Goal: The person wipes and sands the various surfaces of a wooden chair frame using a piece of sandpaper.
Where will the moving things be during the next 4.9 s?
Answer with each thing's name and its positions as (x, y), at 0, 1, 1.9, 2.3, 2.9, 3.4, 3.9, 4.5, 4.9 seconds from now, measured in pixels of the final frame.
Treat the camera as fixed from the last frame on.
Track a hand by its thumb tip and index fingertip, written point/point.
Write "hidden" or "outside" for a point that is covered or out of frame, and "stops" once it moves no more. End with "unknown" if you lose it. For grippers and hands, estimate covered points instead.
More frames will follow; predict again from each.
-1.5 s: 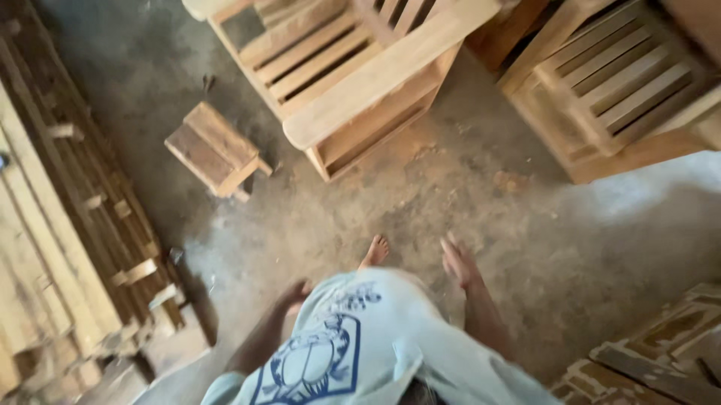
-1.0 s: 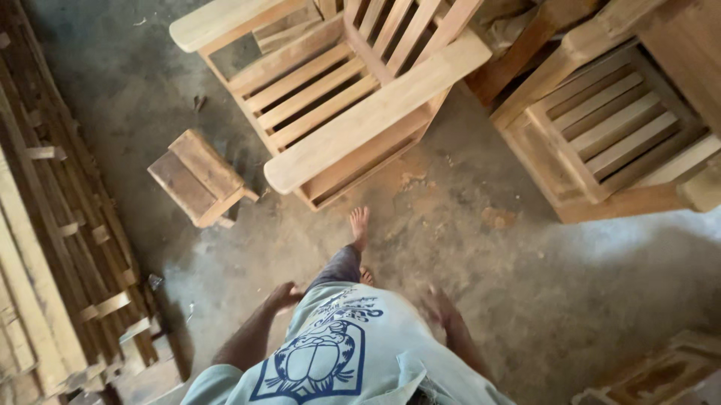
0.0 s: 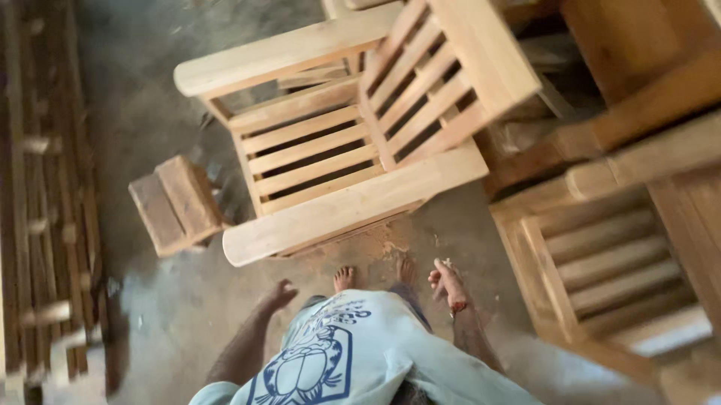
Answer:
slatted wooden chair backrest: (437, 77) (437, 73) (427, 66) (385, 65) (329, 74) (325, 97) (311, 119) (297, 133) (296, 122)
piece of sandpaper: (440, 287) (520, 114) (490, 130) (436, 153) (409, 196) (401, 179) (448, 162) (409, 189) (393, 181)
left hand: (304, 289)/(296, 278) (376, 318)/(366, 317) (415, 185)/(407, 179) (401, 103)/(382, 95) (334, 110)/(307, 86) (310, 119)/(284, 101) (264, 158)/(255, 166) (251, 178)/(242, 190) (269, 175)/(251, 180)
right hand: (435, 255)/(435, 263) (535, 76)/(530, 86) (489, 99)/(482, 107) (441, 132)/(427, 139) (406, 190)/(412, 199) (398, 178)/(397, 188) (445, 161)/(442, 164) (412, 192)/(407, 192) (390, 189)/(389, 180)

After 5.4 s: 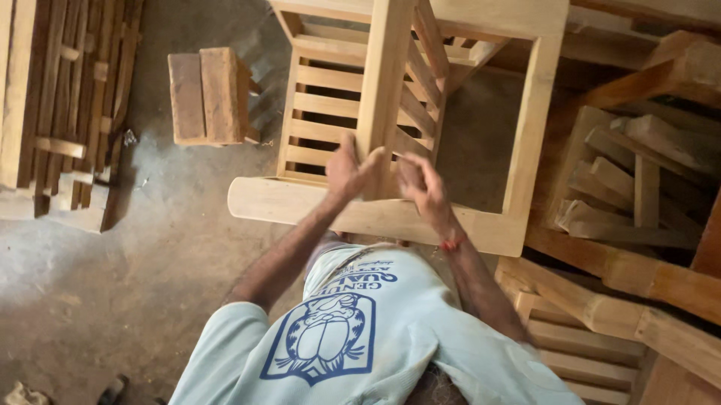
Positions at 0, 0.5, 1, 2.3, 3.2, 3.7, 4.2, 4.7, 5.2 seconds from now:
slatted wooden chair backrest: (400, 96) (434, 106) (437, 109) (348, 104) (352, 122) (356, 121) (348, 116) stops
piece of sandpaper: (406, 174) (438, 153) (439, 192) (404, 211) (382, 184) (383, 185) (386, 199) (536, 215) (532, 184)
left hand: (382, 152)/(356, 146) (417, 140)/(417, 136) (426, 134)/(427, 134) (278, 142)/(265, 142) (274, 153)/(260, 151) (305, 146)/(294, 131) (389, 180)/(388, 167) (516, 201)/(515, 202) (511, 172)/(515, 170)
right hand: (406, 188)/(407, 157) (435, 155)/(445, 120) (435, 197)/(442, 163) (397, 212)/(401, 204) (377, 185)/(383, 174) (378, 186)/(383, 175) (377, 194)/(382, 182) (547, 202)/(525, 201) (565, 195)/(543, 166)

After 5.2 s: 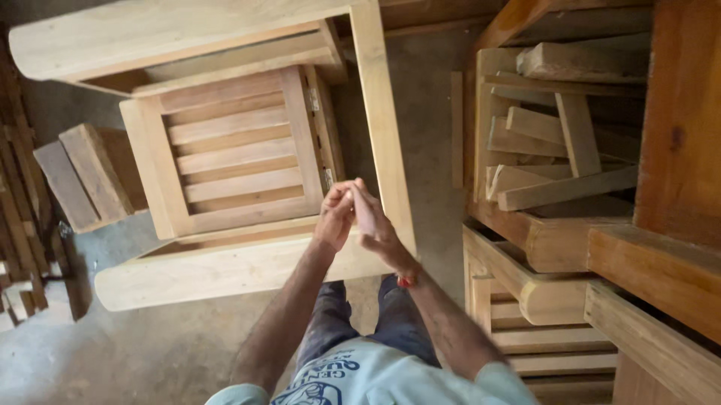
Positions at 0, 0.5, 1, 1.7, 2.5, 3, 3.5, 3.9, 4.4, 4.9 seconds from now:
piece of sandpaper: (363, 209) (394, 175) (388, 150) (384, 95) (380, 91) (369, 21) (371, 36) (380, 96) (392, 168) (403, 237)
left hand: (352, 192)/(357, 188) (354, 187)/(351, 172) (327, 220)/(318, 221) (326, 219)/(319, 220) (321, 219)/(314, 221) (319, 217)/(314, 221) (319, 219)/(315, 222) (319, 216)/(314, 219) (320, 220)/(316, 222) (323, 213)/(317, 214)
right hand: (367, 232)/(362, 186) (386, 179)/(387, 158) (366, 155)/(376, 125) (361, 110)/(373, 81) (364, 118)/(373, 86) (352, 45)/(358, 10) (355, 49)/(363, 18) unknown

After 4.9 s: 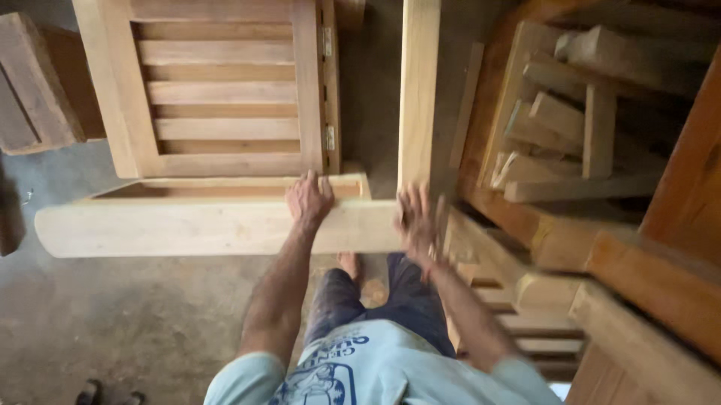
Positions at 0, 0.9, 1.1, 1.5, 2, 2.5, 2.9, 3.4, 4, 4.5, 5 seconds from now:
piece of sandpaper: (412, 214) (412, 171) (408, 203) (408, 214) (403, 201) (401, 196) (401, 127) (407, 62) outside (429, 35) (435, 23)
right hand: (392, 211)/(402, 182) (391, 174)/(404, 143) (388, 212)/(401, 178) (388, 207)/(400, 176) (382, 199)/(390, 167) (385, 203)/(382, 171) (380, 153)/(383, 121) (385, 82)/(389, 47) outside (405, 38)/(421, 6) (409, 34)/outside

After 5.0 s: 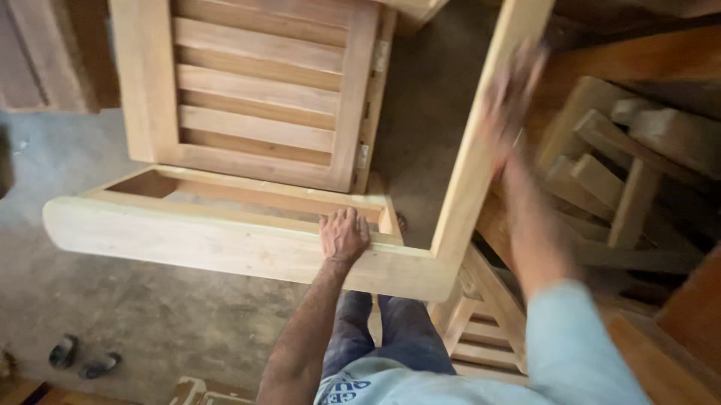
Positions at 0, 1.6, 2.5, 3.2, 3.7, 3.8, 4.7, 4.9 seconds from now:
piece of sandpaper: (509, 88) (541, 25) (467, 249) (483, 158) (475, 235) (480, 204) (484, 217) (464, 280)
right hand: (479, 92)/(507, 61) (532, 18)/outside (448, 237)/(472, 216) (471, 180)/(491, 154) (470, 229)/(473, 211) (473, 223)/(478, 205) (474, 218)/(489, 202) (458, 250)/(475, 231)

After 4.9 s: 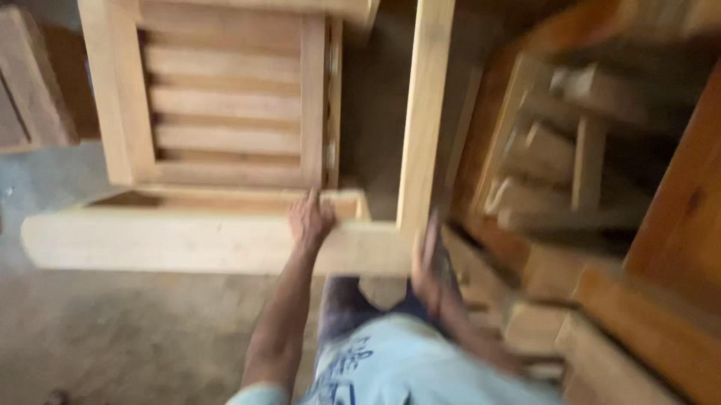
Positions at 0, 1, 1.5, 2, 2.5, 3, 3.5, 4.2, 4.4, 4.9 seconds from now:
piece of sandpaper: (430, 239) (441, 140) outside outside outside (447, 21) (415, 247) (432, 208) (429, 238) (430, 219)
left hand: (329, 195)/(317, 187) (371, 190)/(361, 197) (371, 195)/(362, 200) (372, 192)/(364, 197) (371, 196)/(364, 204) (378, 197)/(369, 200) (380, 196)/(369, 197) (382, 202)/(371, 195) (379, 195)/(368, 190) (380, 189)/(369, 186)
right hand: (419, 209)/(436, 192) (422, 142)/(434, 113) outside outside outside (416, 32)/outside (393, 254)/(407, 228) (432, 191)/(429, 182) (432, 217)/(437, 203) (420, 210)/(439, 190)

